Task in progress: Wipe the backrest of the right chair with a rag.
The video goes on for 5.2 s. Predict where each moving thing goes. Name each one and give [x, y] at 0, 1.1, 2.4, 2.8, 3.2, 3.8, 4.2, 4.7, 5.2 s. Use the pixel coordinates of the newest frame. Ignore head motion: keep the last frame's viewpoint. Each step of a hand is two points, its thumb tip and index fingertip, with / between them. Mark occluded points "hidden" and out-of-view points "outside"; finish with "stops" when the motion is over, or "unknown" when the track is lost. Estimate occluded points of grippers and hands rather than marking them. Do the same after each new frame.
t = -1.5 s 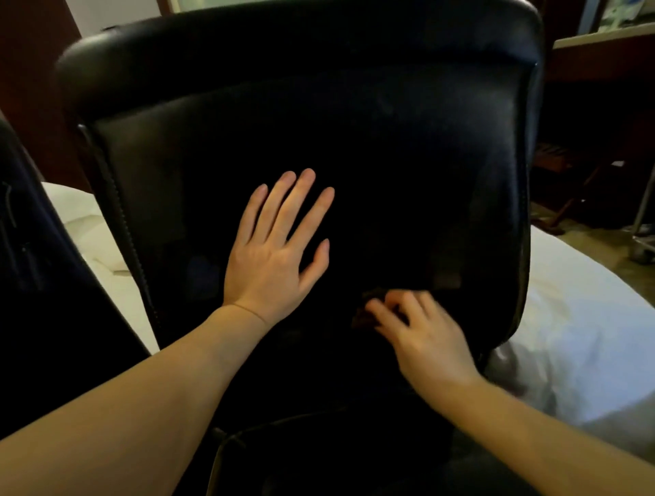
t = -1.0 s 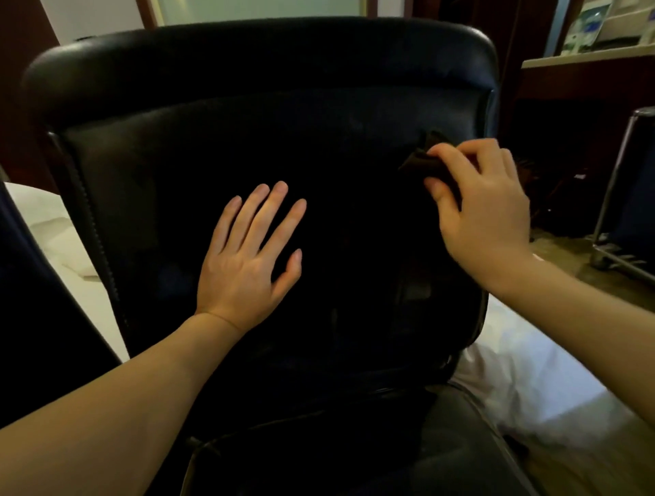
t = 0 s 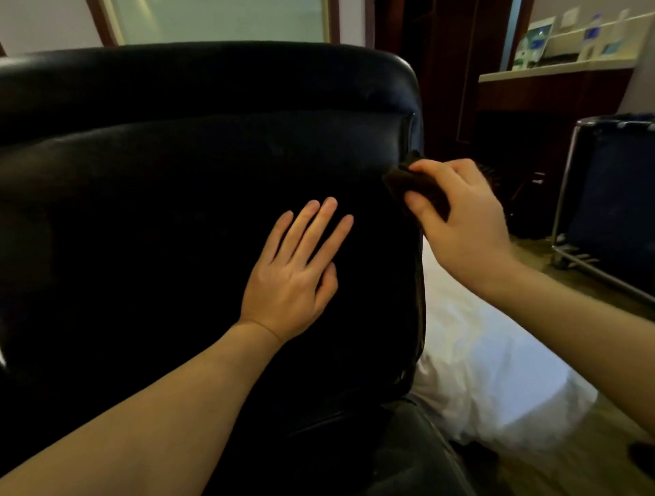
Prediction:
dark brown rag: [418, 184] [404, 214] [431, 311] [392, 179] [429, 326] [432, 277] [430, 317] [412, 374] [426, 348]
left hand: [329, 257]/[340, 212] [322, 256]/[334, 215] [319, 259]/[332, 217] [320, 259]/[333, 217] [320, 259]/[334, 219] [385, 317]/[404, 275] [380, 309]/[390, 270] stops
right hand: [411, 197]/[414, 166] [399, 224]/[408, 193] [425, 313]/[421, 288] [382, 186]/[396, 156] [416, 332]/[425, 316] [419, 283]/[435, 270] [413, 321]/[432, 306] [397, 380]/[411, 371] [411, 357]/[432, 343]

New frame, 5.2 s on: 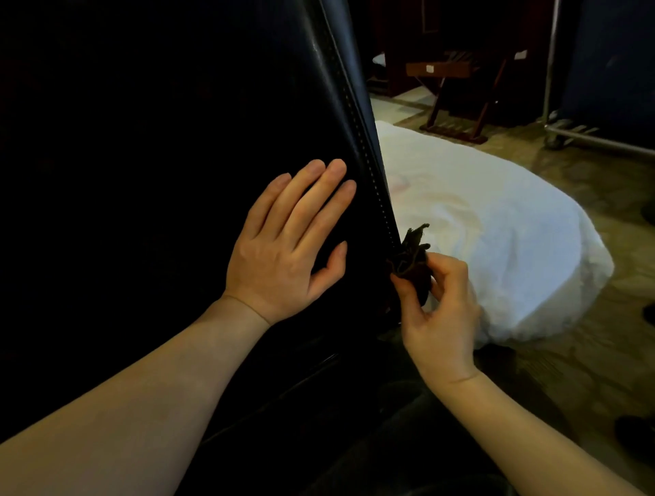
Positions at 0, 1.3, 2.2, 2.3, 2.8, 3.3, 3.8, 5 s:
dark brown rag: [412, 264] [407, 290] [404, 303] [403, 296] [407, 295] [386, 191] [377, 315] [280, 343]
left hand: [338, 227]/[337, 170] [337, 231]/[337, 172] [334, 228]/[337, 168] [335, 228]/[337, 168] [333, 228]/[338, 169] [242, 253]/[197, 176] [198, 275]/[182, 213] [183, 281]/[185, 226]
right hand: [396, 279]/[419, 255] [387, 291]/[403, 296] [399, 299]/[395, 290] [392, 294]/[389, 283] [399, 290]/[402, 275] [374, 195]/[392, 157] [385, 316]/[377, 294] [285, 354]/[264, 330]

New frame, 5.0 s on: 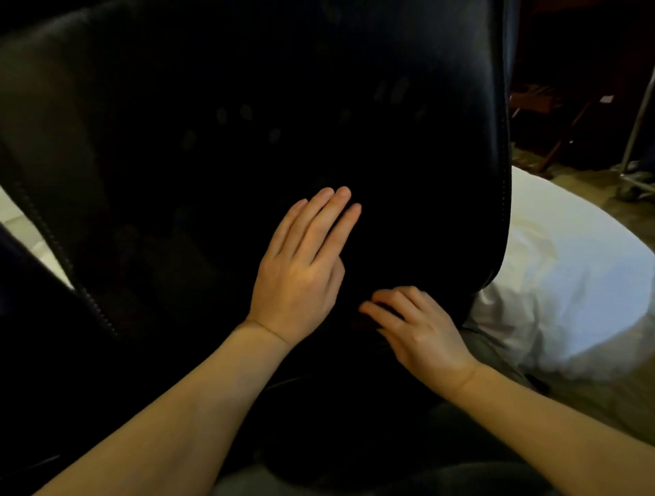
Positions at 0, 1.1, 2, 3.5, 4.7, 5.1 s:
dark brown rag: [375, 312] [361, 308] [176, 311] [220, 388] [314, 346] [267, 366]
left hand: [330, 240]/[347, 198] [206, 358]/[143, 335] [174, 369]/[140, 332] [162, 429]/[172, 380] [205, 391]/[188, 366] [183, 394]/[183, 375]
right hand: [378, 323]/[363, 299] [346, 313]/[368, 288] [192, 321]/[173, 292] [218, 376]/[229, 376] [321, 343]/[318, 339] [269, 363]/[266, 359]

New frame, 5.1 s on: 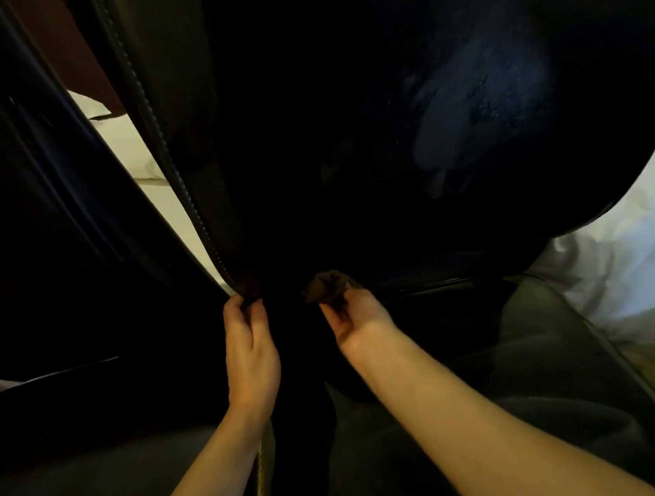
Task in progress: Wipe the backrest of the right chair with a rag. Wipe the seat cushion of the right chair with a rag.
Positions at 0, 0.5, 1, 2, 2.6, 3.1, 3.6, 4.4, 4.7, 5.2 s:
dark brown rag: [330, 287] [387, 273] [518, 284] [563, 246] [512, 268] [477, 264] [507, 260] [411, 269] [548, 288] [463, 304]
left hand: [256, 302]/[252, 285] [272, 298]/[249, 279] [332, 311]/[282, 291] [419, 364]/[419, 338] [419, 366]/[418, 337] [420, 367]/[420, 337] [418, 365]/[421, 337] [422, 371]/[411, 339] [422, 366]/[423, 333] [419, 368]/[420, 337]
right hand: [333, 284]/[327, 281] [383, 276]/[386, 269] [518, 273]/[510, 268] [556, 248]/[566, 249] [518, 267]/[515, 260] [483, 259]/[479, 258] [514, 251]/[513, 255] [401, 278]/[413, 264] [520, 295]/[557, 283] [459, 317]/[455, 294]

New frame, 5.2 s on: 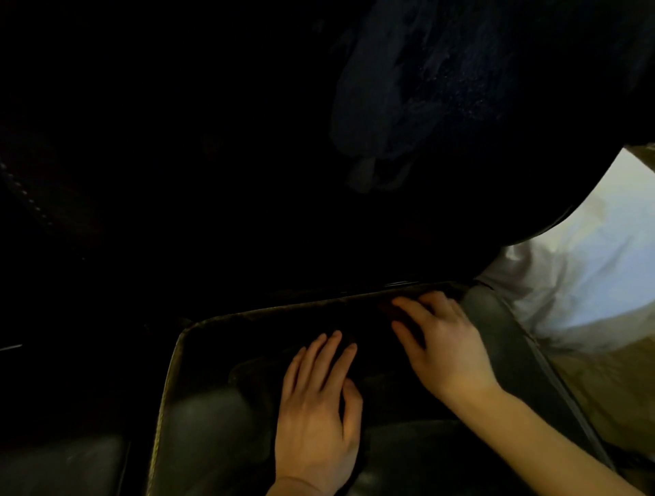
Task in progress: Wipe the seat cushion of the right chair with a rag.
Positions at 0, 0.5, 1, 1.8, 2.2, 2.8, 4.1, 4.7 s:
dark brown rag: [405, 312] [444, 284] [450, 286] [461, 283] [384, 290] [425, 285] [407, 292] [322, 297]
left hand: [347, 381]/[355, 345] [348, 379]/[355, 342] [348, 380]/[356, 344] [348, 379]/[356, 342] [347, 383]/[353, 345] [349, 382]/[356, 342] [286, 384]/[283, 333] [275, 388]/[274, 351]
right hand: [399, 326]/[398, 299] [436, 286]/[436, 270] [444, 287]/[447, 273] [447, 281]/[449, 284] [376, 288]/[381, 289] [417, 283]/[419, 282] [397, 290]/[404, 278] [308, 290]/[318, 283]

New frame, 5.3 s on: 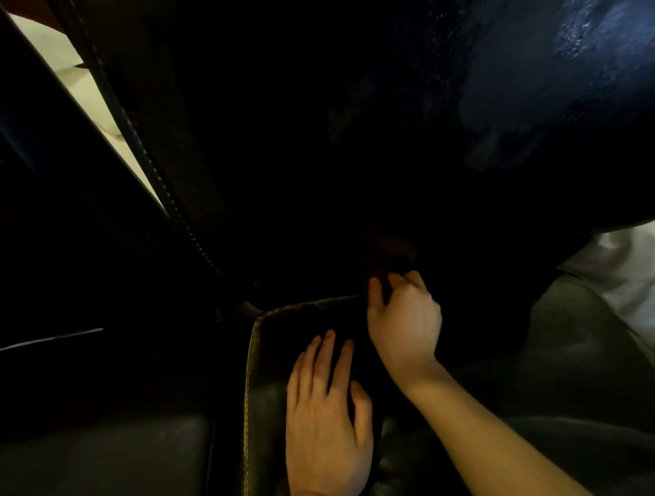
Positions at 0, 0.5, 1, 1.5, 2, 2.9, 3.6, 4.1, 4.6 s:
dark brown rag: [385, 283] [431, 285] [374, 290] [355, 295] [340, 294] [323, 303] [332, 301] [290, 308] [261, 293]
left hand: [356, 383]/[350, 343] [357, 383]/[353, 342] [355, 385]/[351, 341] [354, 385]/[348, 342] [355, 386]/[348, 345] [340, 393]/[328, 353] [340, 395]/[330, 351] [336, 398]/[327, 357] [330, 394]/[320, 346]
right hand: [379, 279]/[383, 288] [418, 286]/[419, 280] [370, 284]/[375, 281] [343, 289]/[347, 287] [325, 289]/[334, 280] [328, 310]/[325, 290] [330, 307]/[336, 287] [289, 308]/[292, 289] [259, 298]/[256, 281]

